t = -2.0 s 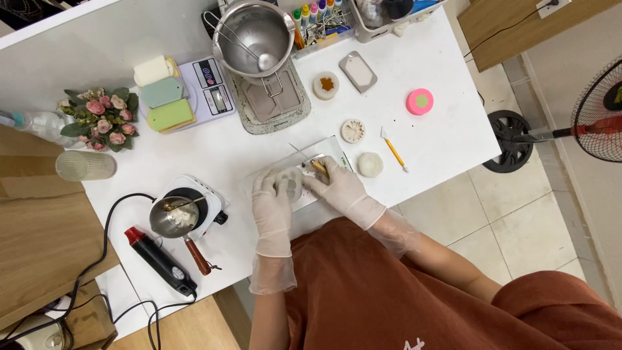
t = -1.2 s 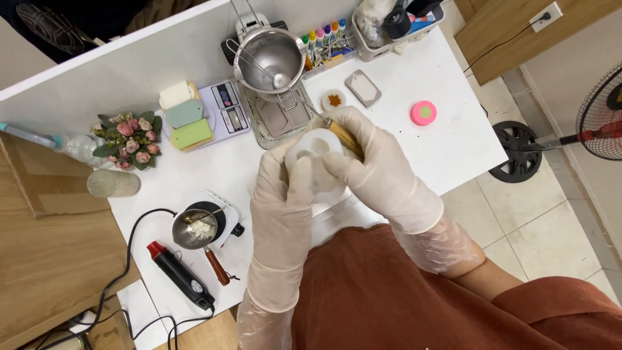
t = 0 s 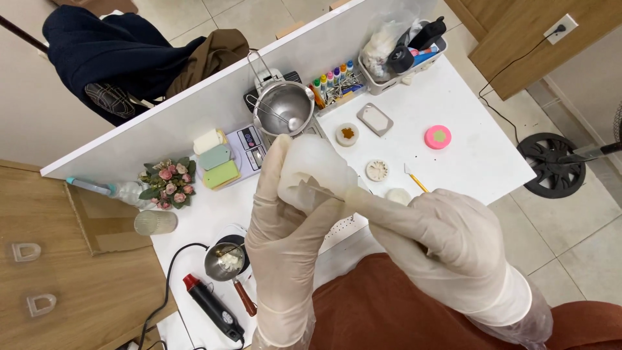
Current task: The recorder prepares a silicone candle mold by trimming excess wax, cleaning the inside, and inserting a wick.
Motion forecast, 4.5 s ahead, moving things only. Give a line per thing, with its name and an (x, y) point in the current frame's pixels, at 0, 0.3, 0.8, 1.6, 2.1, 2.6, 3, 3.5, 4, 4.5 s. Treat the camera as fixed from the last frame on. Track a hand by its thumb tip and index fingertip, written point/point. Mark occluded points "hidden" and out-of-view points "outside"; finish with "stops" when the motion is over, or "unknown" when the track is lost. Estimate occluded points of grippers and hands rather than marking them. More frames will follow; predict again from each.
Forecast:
wooden-handled awl: (352, 203) (347, 206) (343, 204) (343, 204) (339, 203) (338, 199) (337, 199) (335, 197) (337, 202) (332, 198)
right hand: (379, 217)/(367, 187) (372, 216)/(356, 194) (365, 218)/(353, 194) (367, 219)/(354, 194) (366, 214)/(350, 189) (366, 211)/(350, 186) (367, 212)/(350, 189) (362, 209)/(343, 186) (366, 213)/(351, 191) (357, 212)/(340, 190)

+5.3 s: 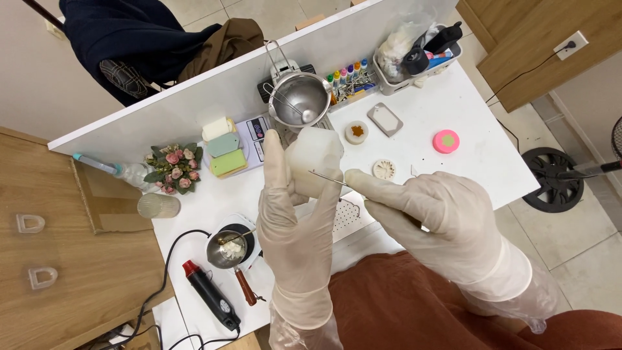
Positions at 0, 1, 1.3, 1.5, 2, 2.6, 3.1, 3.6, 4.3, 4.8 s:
translucent white silicone mold: (314, 160) (322, 177) (323, 180) (325, 182) (317, 180) (321, 191) (337, 212) (338, 212) (343, 221) (337, 200)
wooden-handled awl: (350, 187) (375, 147) (390, 120) (394, 97) (369, 118) (352, 162) (361, 152) (379, 166) (390, 160) (385, 165)
left hand: (340, 180)/(270, 136) (334, 193)/(285, 150) (329, 194)/(286, 155) (329, 197)/(290, 155) (326, 199)/(282, 157) (327, 203)/(294, 166) (337, 214)/(313, 172) (331, 205)/(320, 183) (311, 200)/(321, 194) (328, 195)/(314, 180)
right hand: (373, 197)/(360, 173) (353, 185)/(358, 132) (359, 141)/(363, 105) (351, 120)/(350, 95) (343, 129)/(340, 112) (339, 173)/(326, 161) (336, 163)/(324, 159) (346, 216)/(353, 180) (356, 186)/(367, 188) (343, 211)/(346, 162)

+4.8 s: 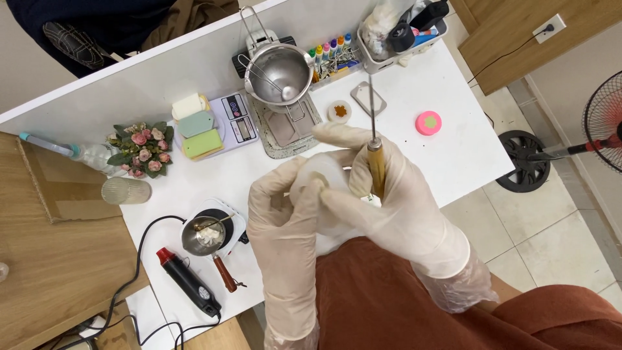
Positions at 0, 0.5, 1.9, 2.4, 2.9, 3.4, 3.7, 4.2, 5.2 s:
translucent white silicone mold: (323, 192) (340, 187) (306, 204) (309, 208) (311, 213) (309, 214) (308, 213) (309, 213) (293, 216)
wooden-handled awl: (375, 156) (397, 142) (383, 225) (363, 238) (361, 254) (360, 253) (361, 253) (360, 253) (356, 237)
left hand: (313, 187)/(297, 169) (307, 180)/(313, 181) (243, 210)/(260, 181) (252, 226)/(264, 193) (246, 228)/(265, 191) (241, 231)/(263, 194) (241, 234)/(263, 194) (240, 231)/(262, 194) (267, 261)/(277, 147)
right hand: (329, 205)/(333, 151) (347, 184)/(360, 155) (374, 235)/(374, 197) (368, 241)/(368, 212) (370, 263)/(362, 224) (363, 264)/(358, 225) (362, 265)/(360, 224) (363, 265)/(362, 224) (348, 257)/(358, 215)

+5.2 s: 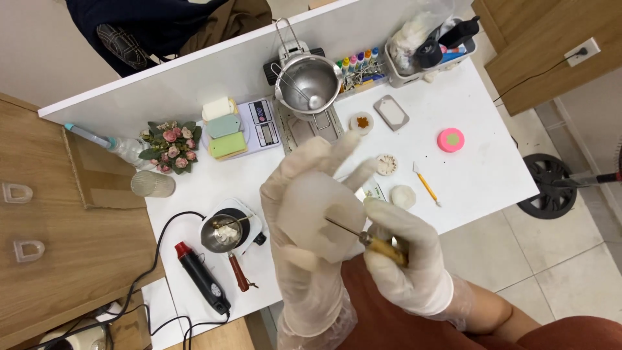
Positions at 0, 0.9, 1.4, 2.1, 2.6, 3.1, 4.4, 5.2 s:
translucent white silicone mold: (322, 216) (418, 271) (417, 275) (303, 224) (287, 217) (310, 211) hidden (313, 222)
wooden-handled awl: (371, 242) hidden hidden (329, 235) (387, 182) (364, 191) (400, 185) (399, 177)
thin brown wick string: (353, 185) (353, 185) (353, 185) (353, 185) (353, 185) (349, 179) (393, 134) (402, 154)
left hand: (301, 255)/(305, 151) (459, 289)/(457, 227) (461, 243)/(437, 189) (297, 208)/(294, 190) (281, 207)/(276, 200) (317, 208)/(301, 193) (342, 202)/(341, 187) (345, 225)/(353, 217)
right hand: (363, 262)/(375, 221) (385, 244)/(393, 226) (389, 286)/(409, 256) (334, 247)/(333, 221) (368, 193)/(381, 192) (354, 200)/(365, 199) (360, 189)/(387, 191) (366, 195)/(374, 193)

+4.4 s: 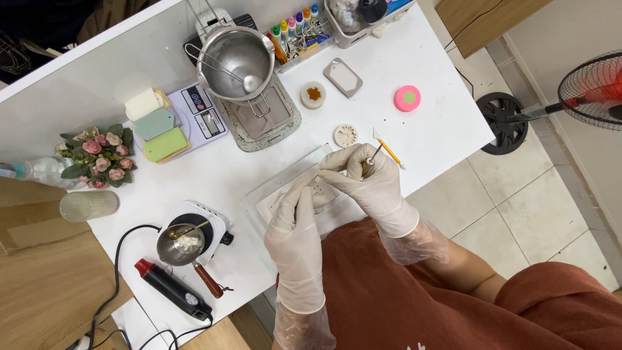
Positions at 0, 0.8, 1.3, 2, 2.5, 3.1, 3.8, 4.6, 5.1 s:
wooden-handled awl: (368, 164) (367, 153) (357, 158) (349, 159) (349, 161) (344, 163) (346, 154) (336, 164) (318, 161)
thin brown wick string: (316, 178) (347, 178) (316, 201) (159, 348) outside hidden hidden hidden (166, 314)
left hand: (308, 192)/(306, 174) (316, 213)/(324, 202) (310, 206)/(324, 201) (320, 217)/(338, 216) (319, 216)/(338, 213) (312, 228)/(341, 230) (312, 226)/(340, 226) (316, 231)/(339, 234) (285, 248)/(269, 234)
right hand: (327, 174)/(355, 173) (334, 178)/(342, 174) (330, 182)/(323, 175) (328, 180)/(339, 177) (331, 178)/(340, 174) (329, 191)/(348, 180) (330, 168)/(339, 166) (319, 186)/(337, 177) (292, 179)/(315, 173)

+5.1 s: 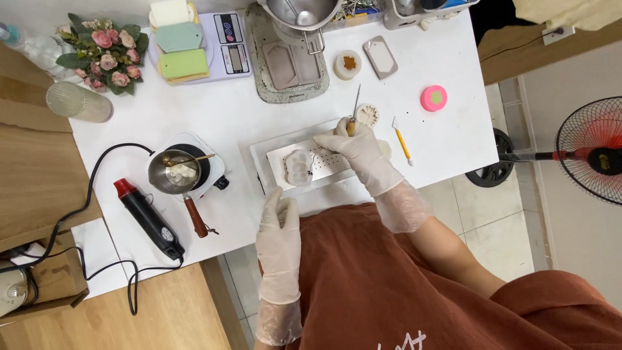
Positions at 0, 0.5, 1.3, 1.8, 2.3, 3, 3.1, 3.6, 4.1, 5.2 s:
wooden-handled awl: (351, 125) (336, 137) (329, 144) (327, 147) (329, 148) (327, 152) (326, 152) (323, 149) (323, 149) (325, 144)
thin brown wick string: (313, 158) (307, 162) hidden hidden (289, 161) stops
left hand: (295, 206)/(279, 189) (311, 189)/(297, 169) (310, 172)/(299, 170) (307, 183)/(298, 166) (303, 194)/(285, 180) (306, 190)/(293, 193) (305, 189)/(292, 191) (305, 187)/(294, 187) stops
right hand: (319, 138)/(344, 137) (306, 142)/(313, 145) (307, 149)/(321, 157) (307, 153)/(322, 159) (309, 155)/(324, 161) (307, 158)/(313, 156) (307, 157)/(322, 163) (306, 155)/(325, 160) (306, 156)/(325, 160) (306, 155)/(318, 157)

